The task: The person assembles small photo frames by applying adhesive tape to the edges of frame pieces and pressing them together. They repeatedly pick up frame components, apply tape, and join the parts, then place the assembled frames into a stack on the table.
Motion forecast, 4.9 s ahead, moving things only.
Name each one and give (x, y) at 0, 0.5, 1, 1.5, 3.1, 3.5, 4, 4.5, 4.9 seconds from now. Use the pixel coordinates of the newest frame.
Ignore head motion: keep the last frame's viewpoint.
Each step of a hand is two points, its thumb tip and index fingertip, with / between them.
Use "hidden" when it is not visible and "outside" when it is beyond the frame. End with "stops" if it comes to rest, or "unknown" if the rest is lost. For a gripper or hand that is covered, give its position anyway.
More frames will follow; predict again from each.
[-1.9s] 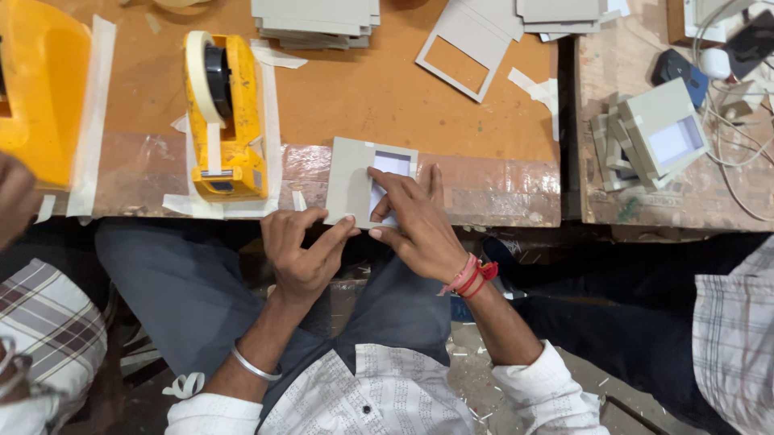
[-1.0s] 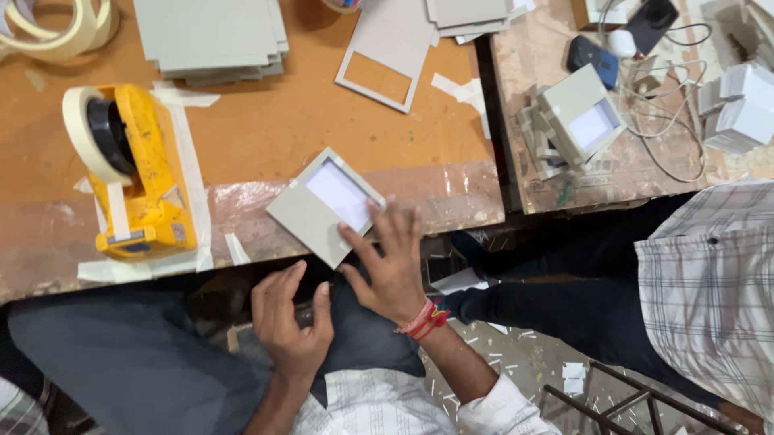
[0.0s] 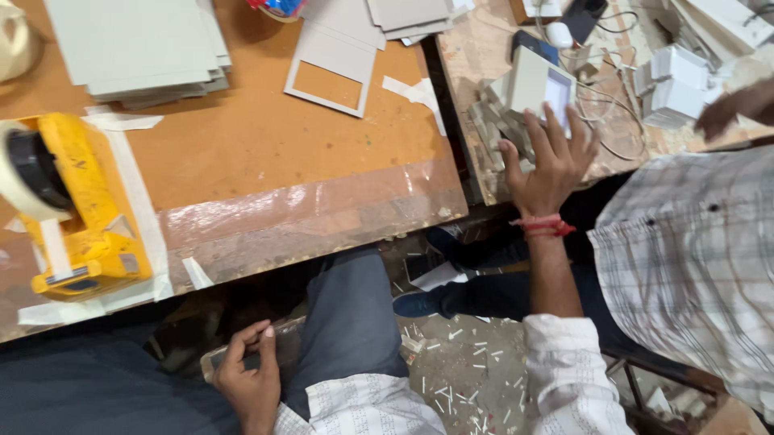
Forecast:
grey die-cut card with window: (135, 34) (135, 34) outside outside (280, 283) (277, 281) (276, 258) (280, 294) (279, 289)
left hand: (268, 329)/(263, 323) (269, 328)/(264, 321) (280, 324)/(276, 317) (285, 320)/(284, 313) (250, 332)/(257, 288) (284, 311)/(277, 269) (229, 312)/(233, 306) (233, 303)/(228, 284) (247, 315)/(221, 299)
right hand: (507, 141)/(529, 115) (183, 103)/(162, 45) (181, 30)/(134, 2) outside (365, 240)/(376, 211) (387, 279)/(377, 252) (337, 256)/(317, 254) (337, 259)/(319, 219) (309, 273)/(324, 222)

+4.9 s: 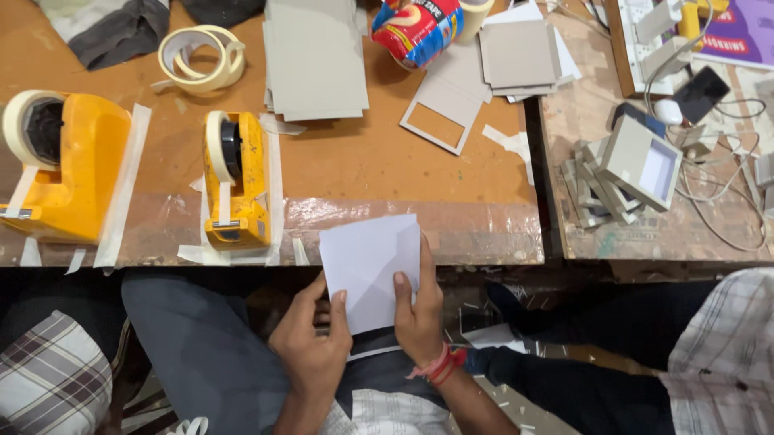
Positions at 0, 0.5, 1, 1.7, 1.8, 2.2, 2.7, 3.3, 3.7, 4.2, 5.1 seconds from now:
grey die-cut card with window: (373, 278) (386, 316) (376, 317) (395, 227) (385, 207) (371, 176) stops
left hand: (341, 293)/(326, 273) (357, 312)/(349, 281) (342, 295)/(342, 267) (361, 285)/(348, 269) (359, 261)/(351, 240) (364, 264)/(352, 233) (360, 250)/(354, 237) (364, 250)/(364, 239) (261, 237)/(252, 227) (222, 215)/(225, 217) (209, 232)/(138, 226)
right hand: (397, 274)/(419, 234) (396, 266)/(399, 235) (392, 275)/(393, 275) (394, 225)/(378, 230) (377, 215)/(365, 222) (372, 214)/(353, 210) (361, 224)/(344, 213) (372, 253)/(358, 218) (376, 254)/(369, 218) stops

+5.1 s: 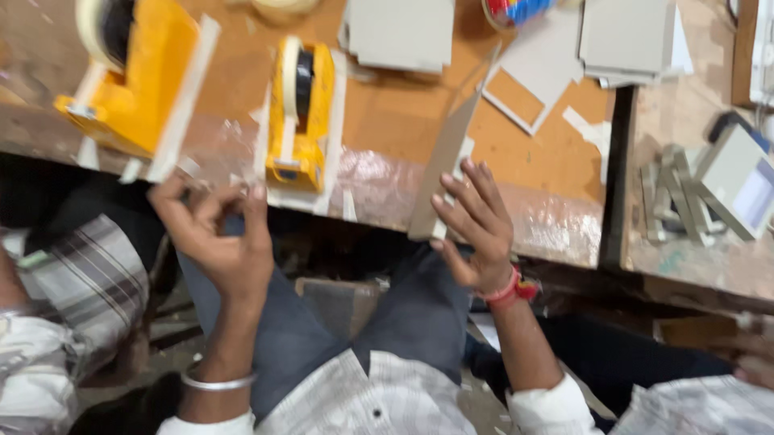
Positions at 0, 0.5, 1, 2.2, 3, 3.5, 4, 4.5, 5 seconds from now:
grey die-cut card with window: (447, 157) (457, 164) (458, 165) (457, 165) (462, 173) (439, 190) (460, 165) stops
small piece of masking tape: hidden (392, 227) (392, 223) (414, 226) (360, 224) (332, 223) (356, 223) (374, 202) (410, 250)
left hand: (270, 187)/(204, 168) (428, 260)/(395, 226) (427, 249)/(398, 225) (436, 250)/(412, 210) (443, 244)/(439, 239) (369, 236)/(339, 223) (399, 252)/(365, 223) (418, 243)/(381, 201) (410, 254)/(406, 243)
right hand: (432, 245)/(435, 204) (435, 245)/(436, 206) (441, 240)/(431, 207) (439, 231)/(433, 209) (436, 231)/(435, 201) (446, 295)/(491, 246) (409, 245)/(428, 213) (410, 244)/(425, 216) (411, 246)/(422, 216)

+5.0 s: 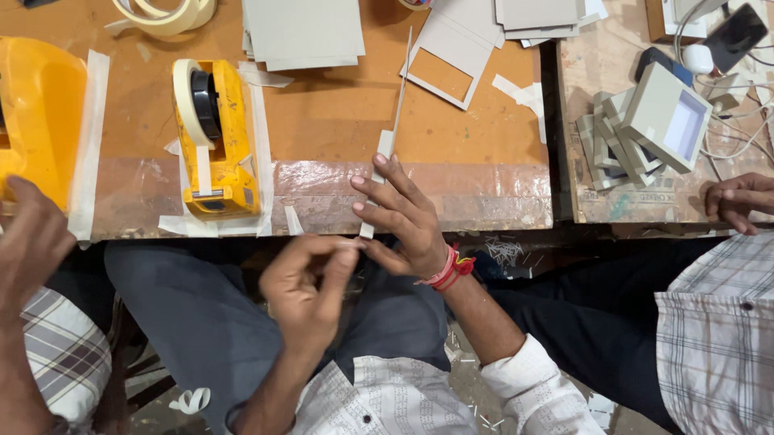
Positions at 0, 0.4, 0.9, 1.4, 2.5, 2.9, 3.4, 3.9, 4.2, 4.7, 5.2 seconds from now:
grey die-cut card with window: (386, 145) (387, 144) (387, 145) (389, 142) (396, 162) (392, 190) (370, 134) (380, 195) (378, 198) (377, 195) (376, 189)
left hand: (352, 248)/(347, 238) (362, 245)/(370, 248) (363, 243)/(367, 249) (367, 237)/(368, 254) (377, 226)/(357, 214) (328, 235)/(318, 214) (399, 254)/(393, 221) (367, 248)/(379, 227) (361, 248)/(380, 226) (361, 244)/(361, 229) (344, 234)/(343, 219)
right hand: (356, 238)/(357, 206) (358, 239)/(357, 206) (358, 239)/(356, 208) (361, 236)/(357, 207) (356, 237)/(405, 174) (415, 198)/(448, 134) (404, 171)/(432, 109) (397, 172)/(399, 156) (392, 191)/(387, 169) (388, 239)/(378, 219) (383, 237)/(389, 225)

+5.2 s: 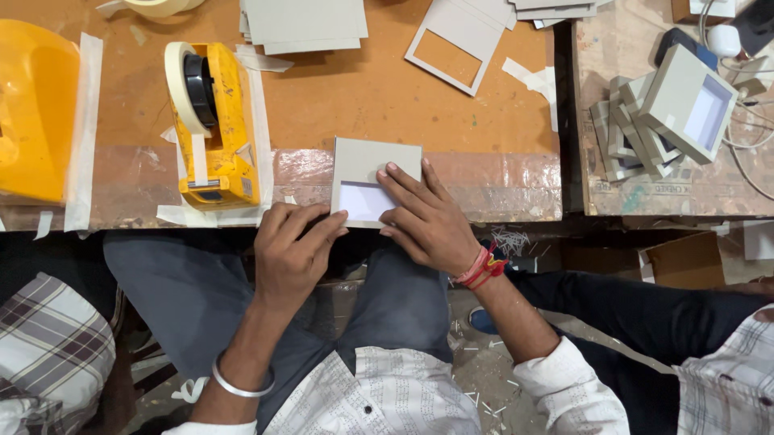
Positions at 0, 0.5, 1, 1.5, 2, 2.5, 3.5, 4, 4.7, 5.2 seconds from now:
small piece of masking tape: hidden hidden hidden hidden hidden hidden hidden (69, 152) (293, 213) (296, 215)
left hand: (342, 230)/(341, 214) (339, 224)/(339, 212) (338, 222)/(338, 211) (334, 222)/(338, 210) (329, 225)/(338, 211) (331, 226)/(337, 208) (177, 217)/(170, 218) (193, 185)/(88, 147) (338, 227)/(301, 214) (337, 224)/(304, 212)
right hand: (383, 233)/(389, 220) (377, 229)/(371, 205) (376, 227)/(366, 210) (377, 226)/(379, 219) (378, 224)/(372, 216) (378, 227)/(368, 217) stops

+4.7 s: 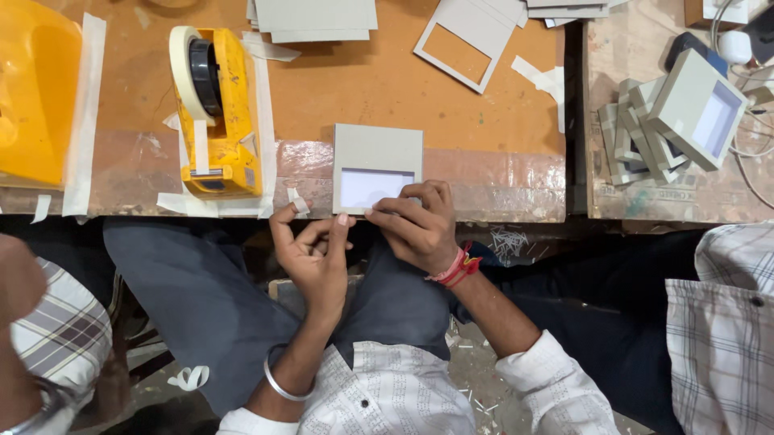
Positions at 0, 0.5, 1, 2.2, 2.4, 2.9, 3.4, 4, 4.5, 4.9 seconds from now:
grey die-cut card with window: (377, 170) (381, 171) (379, 172) (383, 184) (382, 184) (377, 188) (377, 188) (381, 190) (362, 176) (362, 173)
small piece of masking tape: (299, 203) (301, 205) (306, 205) (309, 208) (316, 211) (284, 235) (279, 224) (297, 223) (270, 223) (356, 191)
left hand: (344, 218)/(307, 204) (343, 215)/(310, 202) (341, 207)/(315, 206) (339, 221)/(311, 201) (334, 217)/(308, 206) (336, 255)/(290, 231) (340, 248)/(289, 222) (343, 235)/(306, 220) (324, 212)/(284, 212) (365, 223)/(354, 188)
right hand: (380, 220)/(371, 211) (380, 220)/(373, 212) (381, 221)/(372, 212) (376, 234)/(376, 235) (377, 236)/(378, 239) (379, 239)/(378, 242) (376, 238)/(378, 241) (379, 238)/(379, 243) (394, 234)/(384, 200) (393, 233)/(381, 179)

